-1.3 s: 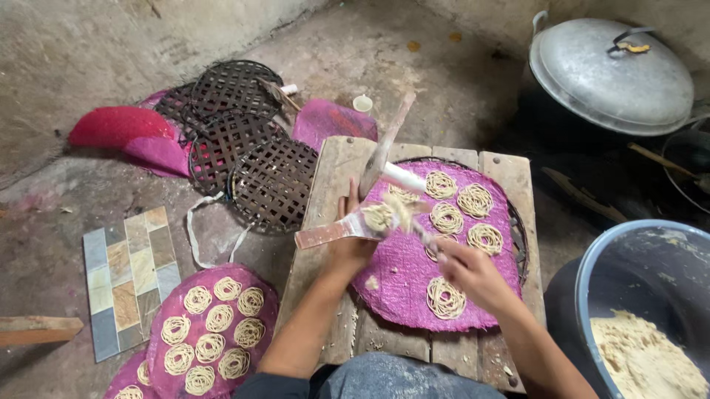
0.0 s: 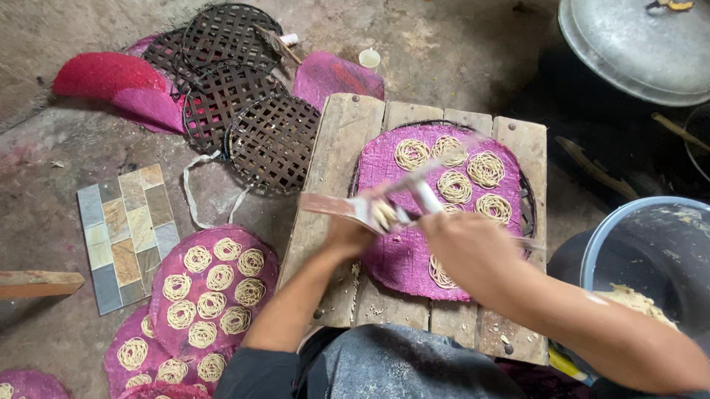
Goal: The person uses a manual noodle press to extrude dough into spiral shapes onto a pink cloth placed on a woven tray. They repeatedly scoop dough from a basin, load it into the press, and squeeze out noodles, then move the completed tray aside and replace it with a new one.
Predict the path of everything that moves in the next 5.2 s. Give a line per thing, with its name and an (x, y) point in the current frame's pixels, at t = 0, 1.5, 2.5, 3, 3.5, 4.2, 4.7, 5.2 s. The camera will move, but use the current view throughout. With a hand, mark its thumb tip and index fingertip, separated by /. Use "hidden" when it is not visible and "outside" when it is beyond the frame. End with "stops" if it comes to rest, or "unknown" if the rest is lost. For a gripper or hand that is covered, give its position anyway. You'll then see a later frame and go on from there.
wooden noodle press barrel with handles: (383, 215) (332, 217) (403, 223) (426, 265) (419, 263) (420, 232) (426, 219) (437, 215)
wooden press plunger with white piston: (415, 180) (367, 158) (441, 177) (536, 254) (450, 260) (452, 218) (454, 209) (463, 206)
wooden dough spatula: (455, 227) (619, 284) stops
left hand: (388, 211)/(381, 169) (356, 236)/(354, 225) (420, 228)/(415, 192) (446, 292)/(454, 266) (443, 296)/(454, 274) (354, 153)/(371, 162) (359, 144)/(378, 155) (370, 143)/(390, 151)
right hand: (453, 235)/(454, 222) (396, 234)/(395, 219) (462, 227)/(456, 207) (530, 252)/(539, 209) (453, 285)/(478, 212) (485, 238)/(471, 253) (478, 230)/(485, 263) (487, 227)/(490, 252)

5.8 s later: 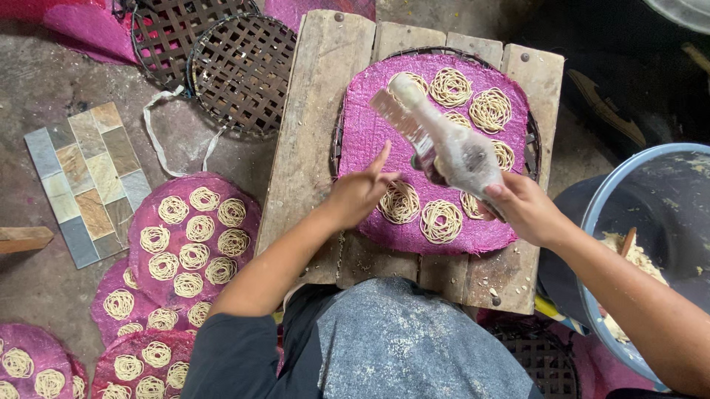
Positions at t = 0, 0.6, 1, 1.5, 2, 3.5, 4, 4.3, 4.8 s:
wooden noodle press barrel with handles: (433, 162) (421, 113) (423, 107) (426, 111) (447, 116) (376, 73) (377, 81) (394, 70) (406, 65)
wooden press plunger with white piston: (467, 157) (449, 97) (448, 91) (451, 94) (473, 105) (395, 61) (397, 63) (415, 52) (423, 50)
left hand: (381, 175)/(386, 142) (335, 15)/(367, 35) (341, 25)/(370, 41) (349, 30)/(378, 40) (407, 96)/(419, 100) outside/(308, 7) outside/(313, 17) outside/(328, 0) (366, 63)/(372, 55)
right hand: (488, 184)/(477, 192) (480, 116)/(478, 161) (474, 104)/(480, 142) (479, 112)/(486, 143) (499, 127)/(487, 137) (418, 76)/(420, 95) (421, 78)/(429, 96) (438, 66)/(446, 70) (444, 68)/(447, 67)

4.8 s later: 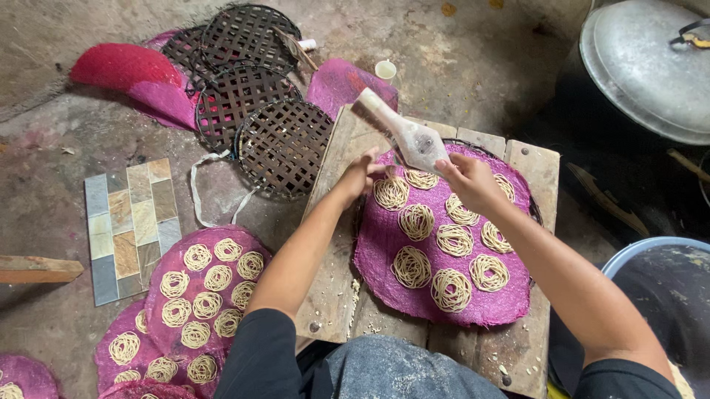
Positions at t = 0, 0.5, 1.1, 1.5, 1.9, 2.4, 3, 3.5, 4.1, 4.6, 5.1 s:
wooden noodle press barrel with handles: (406, 155) (448, 170) (536, 235) (586, 261) outside outside outside outside outside outside (700, 270)
wooden press plunger with white piston: (420, 145) (471, 168) (565, 235) (618, 270) outside outside outside outside outside outside outside
wooden dough spatula: (635, 381) (635, 381) (635, 381) (635, 381) (635, 381) (635, 381) (635, 381) (635, 381) (668, 360) (618, 369) (707, 394)
left hand: (373, 151)/(380, 144) (373, 186)/(383, 175) (392, 193)/(407, 183) (384, 206)/(383, 178) (398, 212)/(417, 175) outside outside outside outside outside outside
right hand: (436, 161)/(441, 159) (494, 200)/(471, 218) (576, 282)/(526, 273) (625, 314)/(564, 293) outside/(672, 360) outside outside outside outside (657, 383)/(645, 384) outside

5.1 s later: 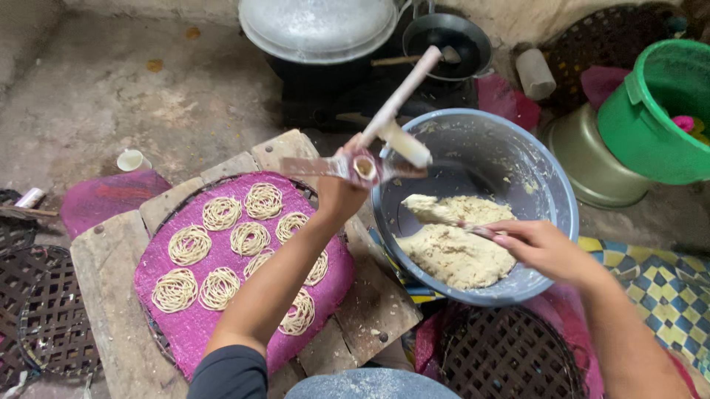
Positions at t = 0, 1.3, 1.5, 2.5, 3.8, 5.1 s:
wooden noodle press barrel with handles: (363, 167) (379, 211) (409, 210) (428, 185) (248, 306) (70, 361)
wooden press plunger with white piston: (390, 116) (429, 180) (457, 189) (466, 150) (294, 274) (74, 324)
wooden dough spatula: (472, 227) (459, 207) (452, 220) (460, 201) (479, 248) (479, 248)
left hand: (383, 177)/(371, 151) (394, 224)/(393, 180) (421, 231)/(425, 191) (426, 197)/(426, 151) (273, 336)/(275, 293) outside
right hand: (495, 241)/(481, 228) (496, 226)/(479, 214) (454, 232)/(446, 222) (476, 232)/(471, 209) (304, 264)/(286, 194) (117, 316)/(157, 327)

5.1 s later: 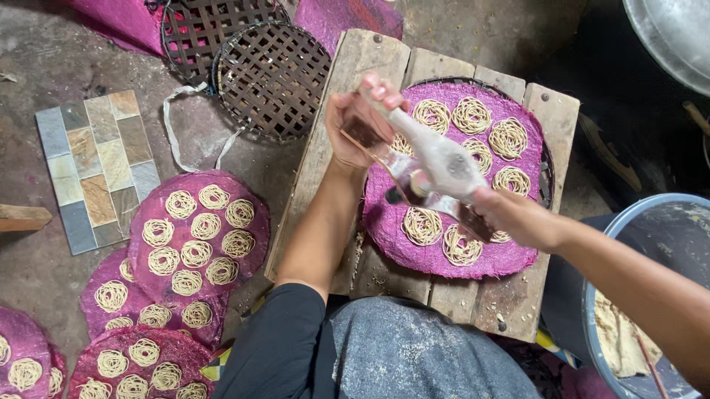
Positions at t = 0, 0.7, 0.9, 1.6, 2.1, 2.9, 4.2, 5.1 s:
wooden noodle press barrel with handles: (413, 186) (419, 188) (428, 177) (451, 174) (365, 290) (380, 266) (285, 254) (411, 193)
wooden press plunger with white piston: (447, 164) (447, 171) (457, 161) (483, 179) (380, 283) (380, 255) (291, 241) (449, 188)
round pink mesh cloth: hidden hidden hidden hidden hidden outside (574, 195) (472, 186)
left hand: (349, 94)/(367, 90) (353, 94)/(369, 97) (366, 87)/(382, 88) (391, 191)/(390, 167) (408, 303)/(412, 292) (406, 291)/(410, 275) (327, 250)/(326, 241) (437, 212)/(435, 183)
right hand: (481, 190)/(456, 212) (476, 192)/(469, 232) (480, 186)/(478, 212) (509, 216)/(479, 210) outside outside (518, 200)/(517, 200) (522, 251)/(472, 231)

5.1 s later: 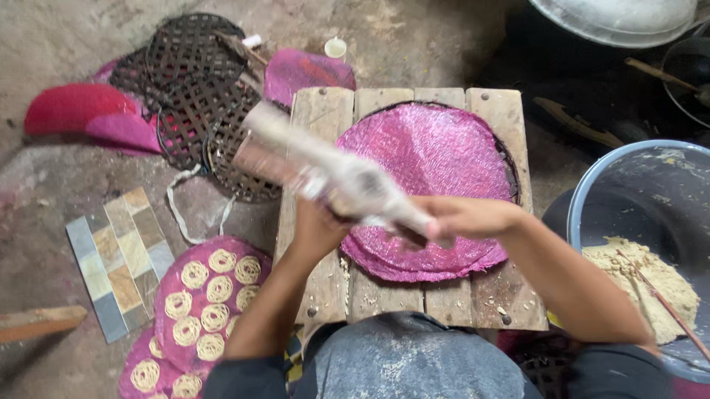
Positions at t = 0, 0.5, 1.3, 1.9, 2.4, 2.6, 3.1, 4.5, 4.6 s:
wooden noodle press barrel with handles: (336, 199) (400, 208) (363, 187) (387, 175) (395, 163) (370, 166) (363, 139) (385, 123) (386, 128)
wooden press plunger with white piston: (361, 185) (426, 182) (380, 171) (402, 160) (416, 150) (389, 145) (372, 120) (397, 104) (393, 106)
left hand: (365, 211)/(357, 185) (303, 133)/(339, 118) (277, 129)/(301, 131) (339, 148)/(363, 153) (333, 166)/(337, 143) (273, 104)/(312, 103) (276, 93)/(299, 99) (320, 82)/(337, 75) (296, 60)/(325, 56)
right hand: (429, 222)/(392, 218) (459, 200)/(454, 233) (402, 180)/(414, 202) (425, 171)/(426, 170) (438, 162)/(435, 189) (422, 151)/(428, 194) (392, 126)/(411, 149) (424, 113)/(426, 141) (423, 113)/(432, 147)

